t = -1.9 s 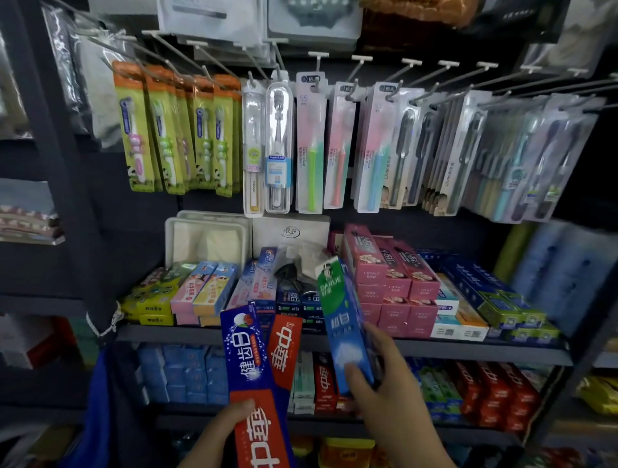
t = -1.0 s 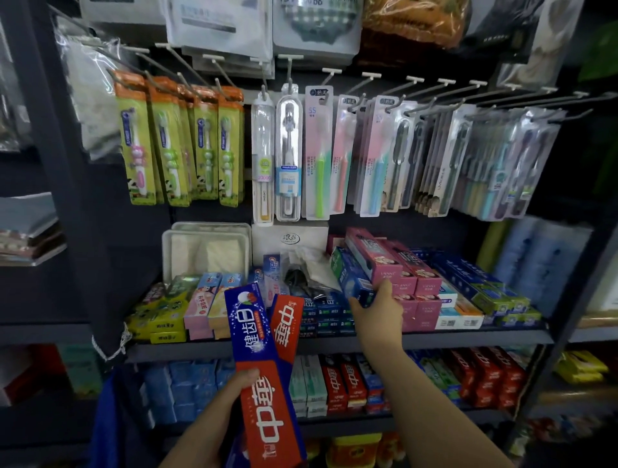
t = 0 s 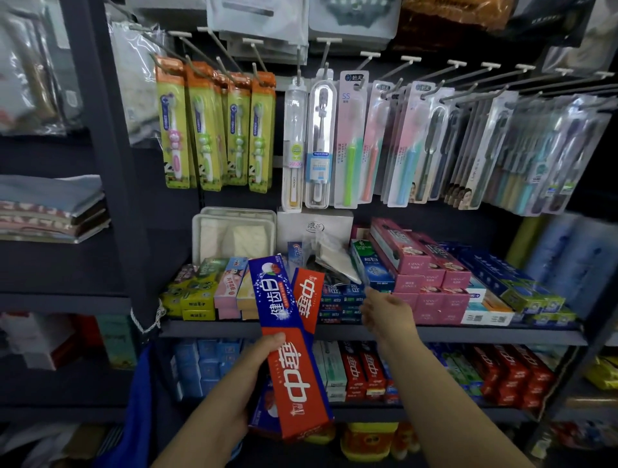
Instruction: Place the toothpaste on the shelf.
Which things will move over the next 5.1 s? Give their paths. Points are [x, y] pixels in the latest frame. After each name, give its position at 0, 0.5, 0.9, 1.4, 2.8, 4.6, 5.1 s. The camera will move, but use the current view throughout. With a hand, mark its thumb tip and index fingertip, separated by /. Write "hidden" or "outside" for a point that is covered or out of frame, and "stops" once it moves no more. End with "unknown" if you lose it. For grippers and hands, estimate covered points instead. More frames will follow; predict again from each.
red and blue Zhonghua toothpaste box: [288, 343] [333, 350] [409, 417] [493, 460] outside [542, 360] [541, 356]
red and blue Zhonghua toothpaste box: [305, 323] [315, 390] [343, 414] [410, 457] outside [489, 456] [514, 454]
left hand: [292, 382]/[292, 359] [324, 340]/[323, 349] [359, 380]/[345, 394] [424, 450]/[398, 449] outside [503, 449]/[481, 457] [550, 450]/[497, 444]
right hand: [365, 288]/[361, 295] [333, 378]/[349, 372] [418, 460]/[411, 438] outside outside [520, 358]/[523, 370] [529, 402]/[519, 410]

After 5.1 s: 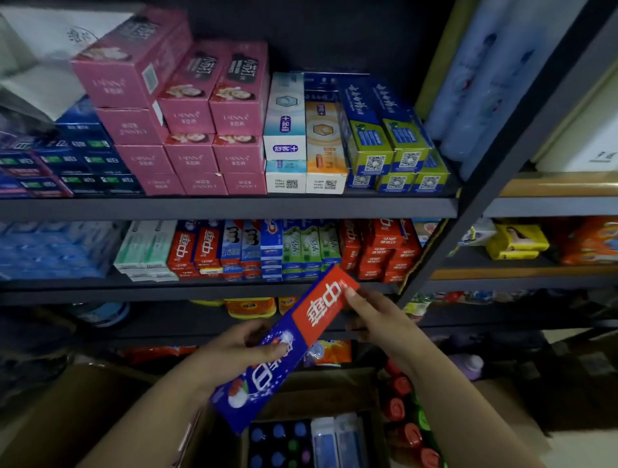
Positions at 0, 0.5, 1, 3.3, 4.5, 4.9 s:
red and blue Zhonghua toothpaste box: [287, 345] [345, 295] [397, 271] [412, 234] hidden hidden
left hand: [295, 355]/[284, 332] [258, 278]/[254, 269] [286, 306]/[290, 299] [292, 315]/[297, 310] outside outside
right hand: [342, 288]/[341, 294] [396, 319]/[394, 320] [405, 298]/[412, 295] [411, 243]/[402, 250] outside/[127, 465] outside

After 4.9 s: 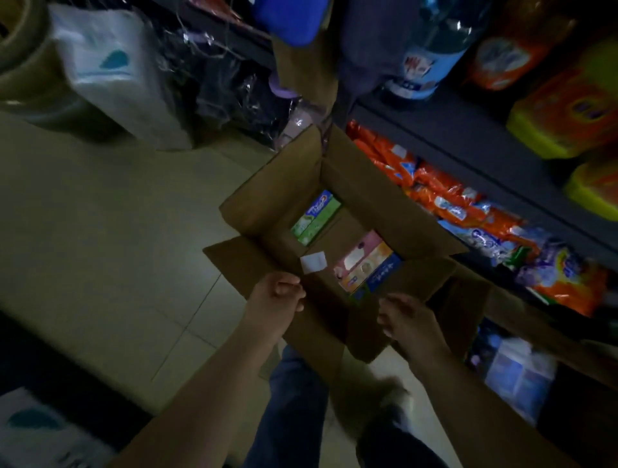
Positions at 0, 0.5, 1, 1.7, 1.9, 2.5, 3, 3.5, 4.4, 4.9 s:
blue and green Crest toothpaste box: [312, 212] [312, 212] [314, 216] [319, 219] [327, 220] [326, 219] [325, 218] [321, 214] [316, 225] [324, 218]
blue and green Crest toothpaste box: [320, 222] [320, 222] [320, 222] [331, 221] [340, 222] [351, 230] [344, 222] [339, 220] [330, 236] [339, 227]
left hand: [300, 288]/[301, 281] [320, 268]/[323, 264] [312, 240]/[295, 225] [332, 244]/[323, 240] [336, 251]/[332, 244] [334, 244]/[331, 230] [336, 244]/[334, 224] [336, 244]/[330, 222] [328, 246]/[322, 230] [333, 247]/[332, 224]
right hand: [380, 300]/[380, 294] [359, 259]/[361, 258] [337, 235]/[337, 236] [333, 227]/[333, 234] [328, 223]/[328, 223] [349, 215]/[345, 213] [342, 222]/[354, 199] [336, 221]/[340, 207] [358, 232]/[356, 230] [336, 232]/[332, 230]

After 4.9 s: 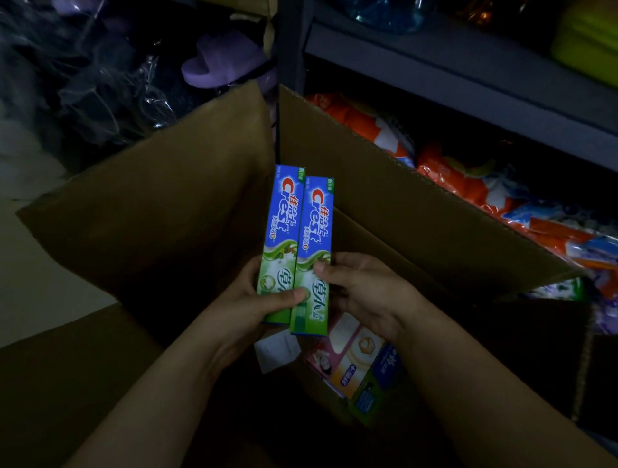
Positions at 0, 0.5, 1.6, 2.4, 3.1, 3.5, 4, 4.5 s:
blue and green Crest toothpaste box: [282, 243] [283, 236] [262, 253] [253, 254] [263, 240] [275, 252] [261, 257] [248, 253]
blue and green Crest toothpaste box: [314, 254] [318, 242] [290, 260] [280, 260] [287, 264] hidden hidden hidden
pink baking soda toothpaste box: [338, 337] [338, 337] [340, 328] [319, 302] [316, 250] [316, 253] [289, 266] [285, 264]
left hand: [306, 297]/[299, 255] [307, 295]/[301, 255] [289, 298]/[269, 271] [282, 295]/[262, 267] [301, 293]/[278, 251] [285, 285]/[295, 277] [292, 267]/[289, 257] [280, 276]/[271, 240]
right hand: [309, 266]/[301, 264] [312, 258]/[306, 253] [335, 319]/[369, 282] [301, 274]/[319, 273] [308, 233]/[313, 205] [306, 251]/[301, 226] [291, 240]/[293, 218] [313, 235]/[289, 237]

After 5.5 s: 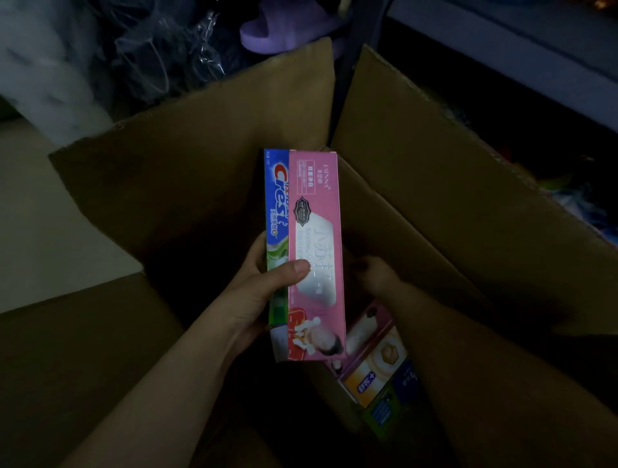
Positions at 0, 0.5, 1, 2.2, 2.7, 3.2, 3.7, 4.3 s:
blue and green Crest toothpaste box: [277, 234] [292, 239] [287, 242] [290, 241] [293, 243] [308, 240] [310, 223] [288, 218]
pink baking soda toothpaste box: [316, 255] [321, 261] [318, 259] [325, 261] [320, 256] [334, 255] [343, 252] [377, 236]
pink baking soda toothpaste box: [360, 333] [364, 334] [341, 364] hidden hidden hidden hidden hidden
left hand: [306, 270]/[302, 226] [323, 289]/[312, 233] [322, 289]/[312, 241] [330, 277]/[312, 234] [330, 276]/[318, 237] [338, 250]/[323, 225] [354, 271]/[329, 206] [335, 287]/[328, 226]
right hand: [353, 272]/[354, 269] [362, 307]/[375, 281] [351, 319]/[351, 318] [381, 167]/[370, 192] [377, 190]/[345, 205] [372, 252]/[355, 228] [396, 232]/[350, 243] [448, 221]/[397, 243]

